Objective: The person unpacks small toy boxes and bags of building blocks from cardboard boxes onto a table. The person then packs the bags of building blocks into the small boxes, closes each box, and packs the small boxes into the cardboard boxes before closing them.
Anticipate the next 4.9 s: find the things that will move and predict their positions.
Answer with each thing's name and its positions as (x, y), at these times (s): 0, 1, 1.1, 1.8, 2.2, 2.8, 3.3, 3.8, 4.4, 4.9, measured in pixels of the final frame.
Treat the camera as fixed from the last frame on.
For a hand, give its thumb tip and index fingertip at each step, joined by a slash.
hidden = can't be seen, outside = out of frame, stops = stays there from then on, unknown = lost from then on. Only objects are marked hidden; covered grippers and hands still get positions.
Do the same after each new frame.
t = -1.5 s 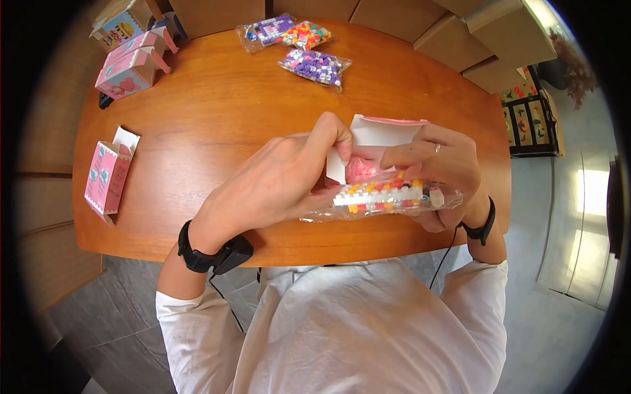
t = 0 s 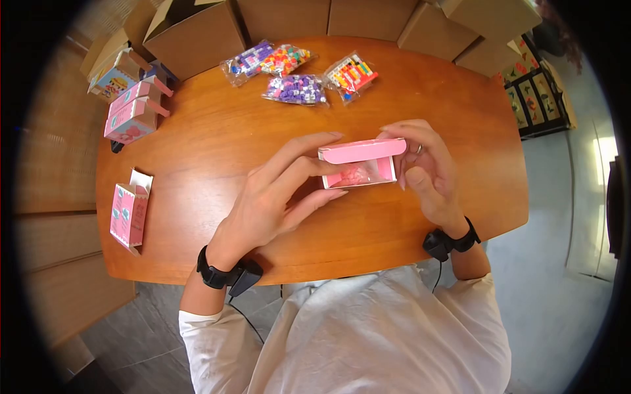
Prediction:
pink toy box with house picture: (360, 165) (361, 166) (362, 166) (367, 165) (368, 144) (377, 143) (380, 143) (381, 144) (377, 148) (384, 146)
left hand: (333, 193)/(328, 168) (333, 192)/(346, 172) (332, 192)/(347, 169) (340, 188)/(357, 145) (124, 197)/(93, 171) (152, 180)/(125, 150) (359, 161)/(378, 114) (354, 160)/(386, 120) (168, 104)/(157, 75) (124, 136)/(124, 102)
right hand: (406, 170)/(392, 126) (386, 182)/(378, 166) (387, 180)/(382, 161) (393, 179)/(394, 135) (392, 162)/(395, 120) (393, 169)/(407, 118) (409, 158)/(411, 149) (410, 161)/(410, 146) (397, 163)/(400, 134) (403, 162)/(416, 120)

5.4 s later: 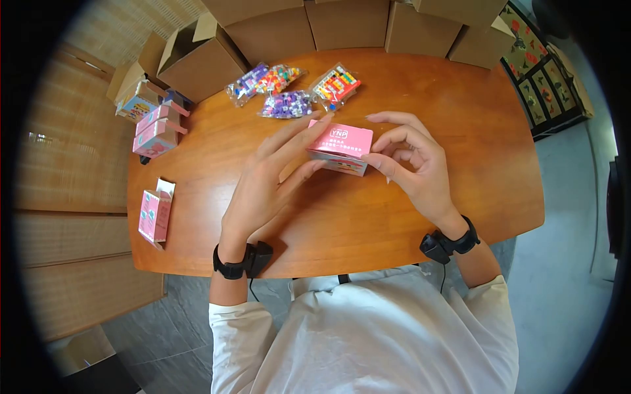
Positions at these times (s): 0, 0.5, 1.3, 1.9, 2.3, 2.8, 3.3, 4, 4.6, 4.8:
pink toy box with house picture: (340, 148) (350, 149) (355, 152) (358, 151) (358, 150) (357, 152) (355, 150) (353, 152) (354, 153) (359, 149)
left hand: (319, 164)/(328, 119) (325, 161)/(335, 110) (335, 172)/(321, 107) (333, 174)/(321, 115) (330, 170)/(327, 122) (327, 167)/(339, 142) (325, 167)/(342, 139) (325, 169)/(340, 145) (328, 176)/(340, 147) (317, 177)/(328, 149)
right hand: (371, 160)/(377, 146) (365, 160)/(358, 152) (373, 151)/(376, 150) (374, 145)/(382, 142) (374, 147)/(383, 143) (373, 151)/(383, 150) (377, 146)/(383, 151) (375, 145)/(388, 152) (364, 155)/(371, 120) (354, 167)/(358, 129)

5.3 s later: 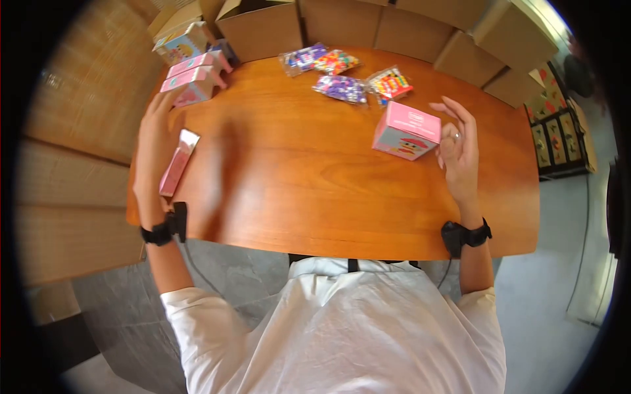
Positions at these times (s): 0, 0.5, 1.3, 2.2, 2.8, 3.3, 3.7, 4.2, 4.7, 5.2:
slim pink toy box: (191, 88) (194, 87) (385, 192) (408, 205) (410, 204) (405, 198) (403, 200) (405, 199) (399, 200) (397, 189)
bag of red, yellow and white blocks: (389, 85) (389, 85) (472, 76) (429, 220) (421, 211) (404, 193) hidden hidden hidden hidden
left hand: (181, 110)/(184, 84) (175, 95)/(183, 70) (368, 210)/(369, 182) (365, 219)/(369, 194) (367, 221)/(373, 195) (373, 217)/(388, 197) (377, 214)/(376, 200) (382, 219)/(382, 194) (377, 222)/(387, 198) (181, 81)/(187, 54)
right hand: (441, 132)/(446, 101) (454, 99)/(452, 93) (474, 73)/(472, 69) (414, 229)/(439, 202) (419, 223)/(429, 188) (428, 202)/(445, 163) (404, 217)/(406, 190) (407, 218)/(406, 188) (401, 218)/(399, 188) (403, 203)/(400, 177)

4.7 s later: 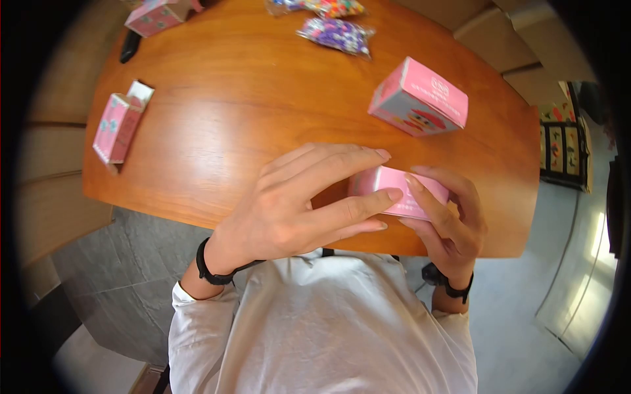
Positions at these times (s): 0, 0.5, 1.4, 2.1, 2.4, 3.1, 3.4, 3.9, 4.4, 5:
slim pink toy box: (402, 193) (399, 176) (418, 161) stops
pink toy box with warning label: (160, 15) (161, 11) (221, 100) (337, 205) (342, 210) (351, 203) (355, 200) (370, 202) (365, 211) (366, 210)
bag of purple, white and pink blocks: (336, 35) (336, 35) (336, 35) (340, 40) (360, 43) (339, 277) (370, 234) (361, 210) hidden hidden
left hand: (371, 225)/(391, 195) (134, 26)/outside (190, 134)/(129, 69) (294, 225)/(295, 204) (291, 222)/(297, 197) (304, 223)/(305, 198) (303, 218)/(301, 193) (318, 220)/(327, 199) (328, 234)/(322, 202) (337, 240)/(329, 192)
right hand: (400, 217)/(408, 182) (406, 198)/(413, 166) (524, 137)/(526, 101) (359, 55)/(368, 26) (370, 53)/(369, 35) (354, 279)/(372, 253) (389, 248)/(412, 226) (417, 208)/(431, 183) (380, 218)/(385, 192) (367, 238)/(369, 208)

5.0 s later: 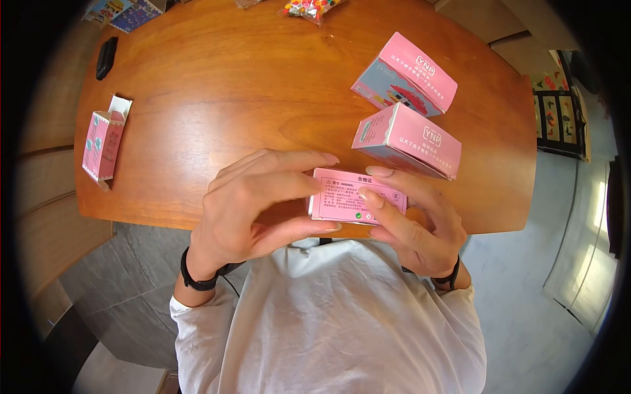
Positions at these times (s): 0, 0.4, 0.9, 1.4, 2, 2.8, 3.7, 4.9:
pink toy box with house picture: (405, 76) (405, 76) (405, 76) (405, 76) (403, 72) (403, 75) (408, 62) (151, 40)
slim pink toy box: (409, 141) (409, 141) (409, 141) (409, 141) (403, 123) (403, 120) (406, 112) (94, 99)
pink toy box with warning label: (358, 197) (356, 201) (352, 199) (396, 188) (404, 169) (400, 172) (390, 177) (50, 167)
left hand: (328, 233)/(315, 184) (326, 236)/(328, 187) (321, 228)/(336, 196) (350, 213)/(384, 192) (377, 183)/(423, 57) (382, 199)/(411, 65) (387, 226)/(411, 61) (40, 194)/(56, 125)
right hand: (361, 227)/(358, 197) (362, 232)/(362, 198) (354, 217)/(352, 191) (398, 205)/(428, 180) (382, 203)/(448, 90) (388, 209)/(451, 103) (389, 240)/(483, 107) (352, 226)/(340, 158)

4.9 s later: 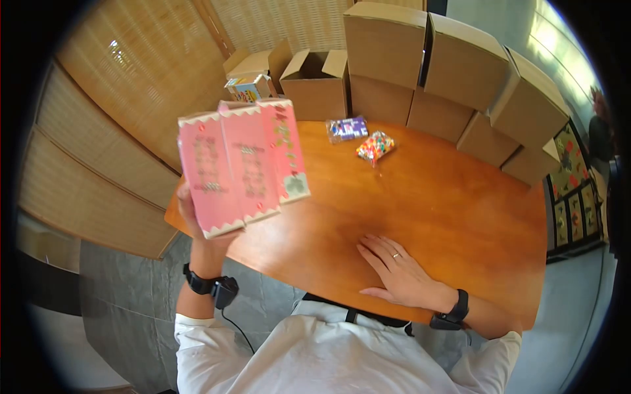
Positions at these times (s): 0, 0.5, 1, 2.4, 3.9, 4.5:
pink toy box with house picture: (284, 150) (299, 30) (309, 29) (302, 34) (318, 46) (327, 49)
slim pink toy box: (250, 164) (288, 26) (302, 32) (292, 35) (322, 54) (317, 63)
pink toy box with warning label: (210, 175) (272, 25) (292, 37) (281, 39) (322, 69) (305, 75)
left hand: (203, 182)/(218, 157) (245, 14)/(272, 12) (279, 24)/(297, 25) (265, 29)/(288, 28) (333, 61)/(307, 43) (333, 56)/(321, 50)
right hand: (365, 290)/(365, 246) (373, 277)/(369, 245) (371, 273)/(365, 238) (323, 98)/(321, 80) (323, 100)/(335, 63) (317, 106)/(325, 63)

